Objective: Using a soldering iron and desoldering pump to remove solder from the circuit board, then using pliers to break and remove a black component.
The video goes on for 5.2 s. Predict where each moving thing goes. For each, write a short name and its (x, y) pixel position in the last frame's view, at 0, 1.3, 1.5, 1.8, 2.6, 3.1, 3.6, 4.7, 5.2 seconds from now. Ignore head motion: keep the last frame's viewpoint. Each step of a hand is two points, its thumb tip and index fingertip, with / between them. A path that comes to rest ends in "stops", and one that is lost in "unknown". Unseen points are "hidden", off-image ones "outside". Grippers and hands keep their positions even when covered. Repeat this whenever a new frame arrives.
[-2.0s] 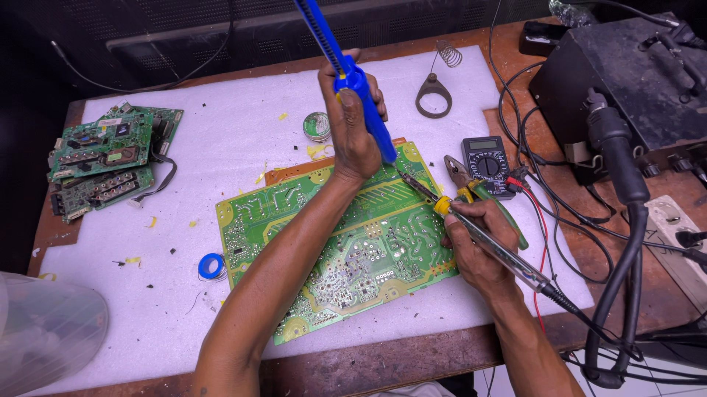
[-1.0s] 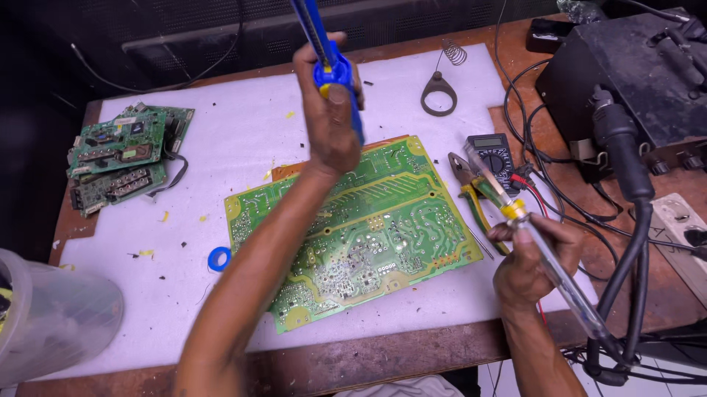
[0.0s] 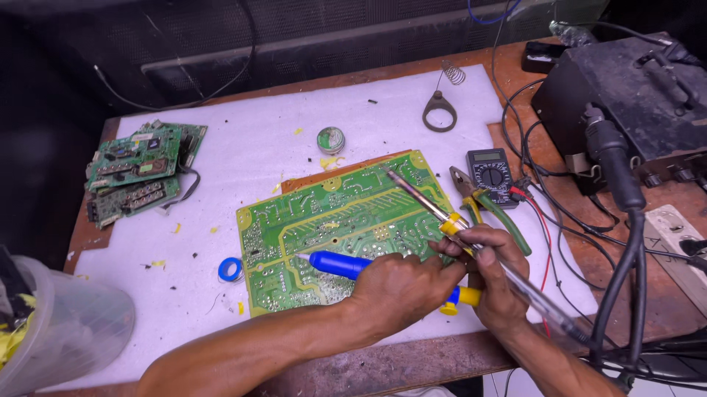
blue desoldering pump: (370, 270) (348, 92) (347, 92) (351, 93) (348, 93) (356, 93) (350, 94) (314, 161) (334, 163)
soldering iron with yellow collar: (468, 238) (454, 220) (453, 221) (452, 219) (452, 219) (451, 221) (530, 200) (483, 107) (481, 126)
left hand: (441, 269)/(449, 259) (340, 102)/(355, 79) (342, 108)/(358, 82) (348, 107)/(363, 83) (338, 106)/(353, 80) (344, 108)/(361, 82) (352, 111)/(358, 70) (325, 175)/(326, 147) (345, 164)/(336, 155)
right hand: (485, 253)/(464, 238) (443, 221)/(452, 210) (443, 222)/(449, 210) (445, 217)/(450, 209) (444, 218)/(449, 208) (444, 221)/(446, 209) (530, 193)/(538, 182) (479, 96)/(468, 108) (429, 155)/(424, 155)

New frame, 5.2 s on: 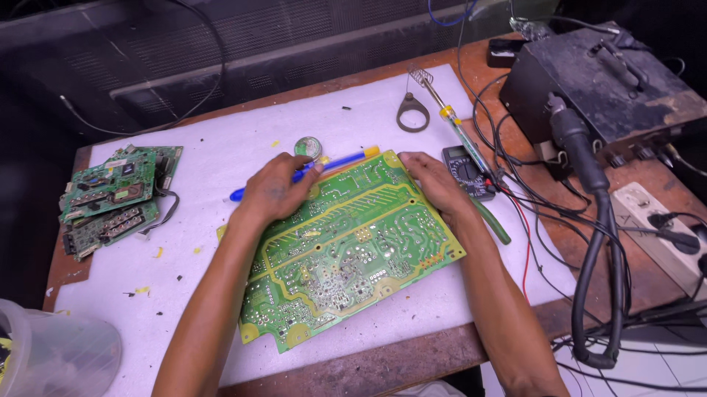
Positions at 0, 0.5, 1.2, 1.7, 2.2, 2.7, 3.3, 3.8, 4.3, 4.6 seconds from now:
large green circuit board: (342, 247) (347, 253) (334, 251) (332, 257) (327, 253) (275, 183) (336, 229) stops
small black transformer component: hidden hidden hidden hidden hidden (398, 213) (360, 196) (328, 197) stops
left hand: (322, 171)/(313, 164) (341, 181)/(308, 185) (333, 183)/(308, 184) (331, 186)/(307, 190) (312, 176)/(299, 183) (230, 117)/(247, 148) (343, 152)/(333, 142) (310, 199)/(309, 193) (314, 197)/(315, 200) (317, 211)/(312, 194)
right hand: (404, 155)/(400, 155) (415, 162)/(380, 166) (348, 141)/(313, 154) (342, 142)/(299, 162) (353, 152)/(298, 178) (413, 194)/(393, 204) (355, 215)/(358, 189) (324, 211)/(319, 180) (342, 212)/(336, 188) (341, 208)/(337, 186)

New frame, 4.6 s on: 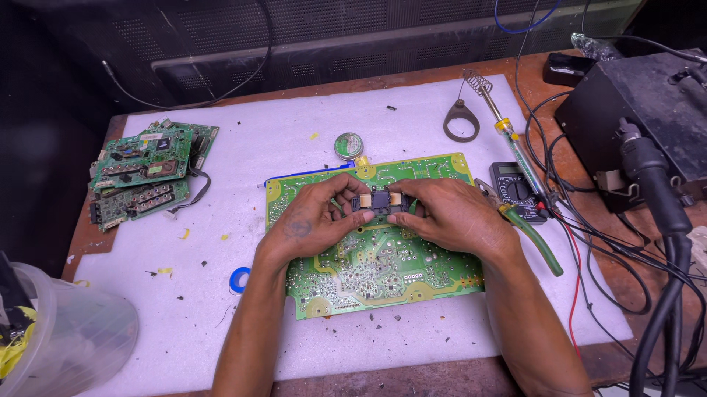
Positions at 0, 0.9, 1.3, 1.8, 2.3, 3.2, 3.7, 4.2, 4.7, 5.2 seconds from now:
pliers with green and yellow handles: (504, 210) (504, 210) (504, 210) (504, 210) (504, 210) (504, 210) (504, 210) (504, 210) (505, 217) (540, 211)
small black transformer component: (380, 202) (381, 206) (380, 203) (383, 204) (384, 197) (382, 201) (380, 207) (375, 205) (371, 217) (363, 219)
left hand: (370, 217)/(365, 197) (361, 209)/(354, 203) (366, 204)/(353, 205) (378, 218)/(363, 203) (377, 214)/(369, 191) (378, 212)/(372, 193) (376, 215)/(367, 199) (374, 217)/(373, 199) (355, 230)/(358, 211) (353, 229)/(356, 215)
right hand: (396, 217)/(392, 192) (402, 222)/(395, 195) (398, 221)/(392, 193) (406, 208)/(397, 191) (408, 213)/(399, 187) (409, 217)/(407, 198) (411, 215)/(406, 198) (424, 221)/(419, 188) (501, 260)/(509, 234) (540, 247)/(544, 236)

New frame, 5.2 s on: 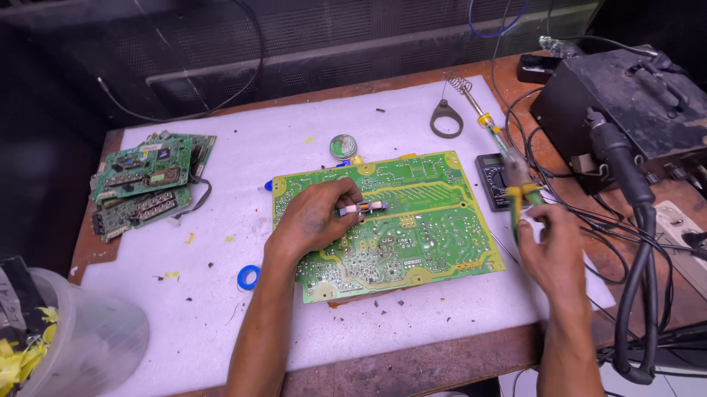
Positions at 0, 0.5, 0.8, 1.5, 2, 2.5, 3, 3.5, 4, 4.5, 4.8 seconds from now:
pliers with green and yellow handles: (524, 194) (421, 205) (417, 205) (415, 210) (417, 188) (427, 178) (406, 214) (421, 205) (434, 172) (399, 207) (413, 198)
left hand: (355, 217)/(357, 204) (366, 231)/(346, 207) (359, 227)/(341, 212) (358, 236)/(345, 220) (360, 235)/(344, 219) (362, 234)/(343, 219) (366, 238)/(346, 220) (354, 231)/(350, 214) (353, 224)/(345, 217) (351, 226)/(350, 218) (353, 230)/(351, 221)
right hand: (526, 225)/(529, 215) (448, 248)/(431, 197) (448, 244)/(419, 202) (450, 256)/(422, 203) (440, 236)/(432, 191) (449, 223)/(445, 173) (439, 259)/(410, 206) (443, 247)/(431, 205) (436, 219)/(440, 183) (422, 257)/(403, 218) (435, 241)/(425, 205)

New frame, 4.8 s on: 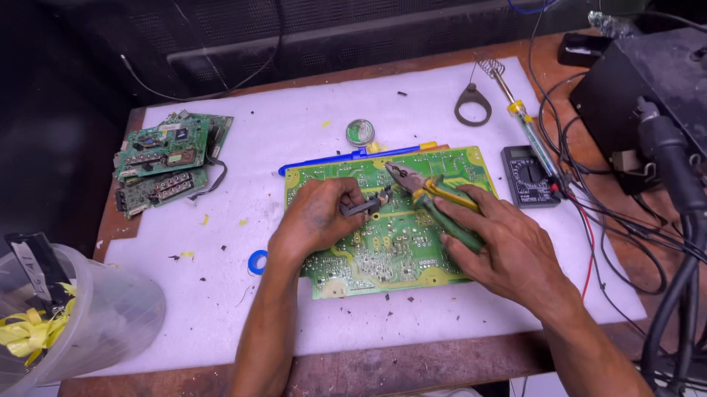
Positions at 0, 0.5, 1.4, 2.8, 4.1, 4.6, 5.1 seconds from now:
pliers with green and yellow handles: (428, 192) (439, 195) (435, 203) (454, 190) (422, 207) (428, 183) (428, 183)
small black transformer component: (370, 203) (383, 212) (389, 224) (376, 208) (359, 199) (359, 199) (362, 193)
left hand: (363, 222)/(361, 212) (365, 214)/(371, 194) (383, 242)/(380, 217) (376, 242)/(374, 225) (20, 277)/outside (310, 205)/(302, 169) (361, 206)/(355, 190)
right hand: (448, 240)/(440, 201) (456, 241)/(453, 198) (452, 246)/(445, 207) (398, 201)/(397, 199) (413, 200)/(407, 174) (388, 229)/(380, 205) (378, 218)/(365, 177)

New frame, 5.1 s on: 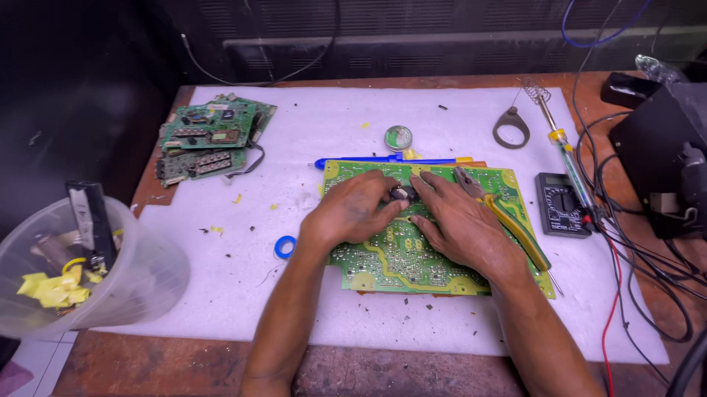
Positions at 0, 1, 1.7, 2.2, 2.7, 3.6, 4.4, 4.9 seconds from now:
pliers with green and yellow handles: (487, 202) (487, 202) (489, 204) (476, 201) (446, 204) (479, 200) (460, 206) (449, 217)
small black transformer component: (402, 194) (426, 191) (400, 163) (390, 165) (390, 162) (403, 164) (405, 167) (396, 175)
left hand: (401, 205)/(395, 190) (426, 207)/(415, 187) (402, 171)/(408, 169) (387, 159)/(398, 164) (387, 160)/(396, 165) (404, 166)/(410, 166) (410, 167)/(415, 164) (379, 151)/(400, 186)
right hand: (415, 220)/(407, 179) (431, 212)/(433, 183) (488, 228)/(497, 223) (465, 224)/(462, 234) (444, 237)/(440, 219) (467, 230)/(475, 232) (457, 239)/(455, 213) (460, 250)/(465, 229)

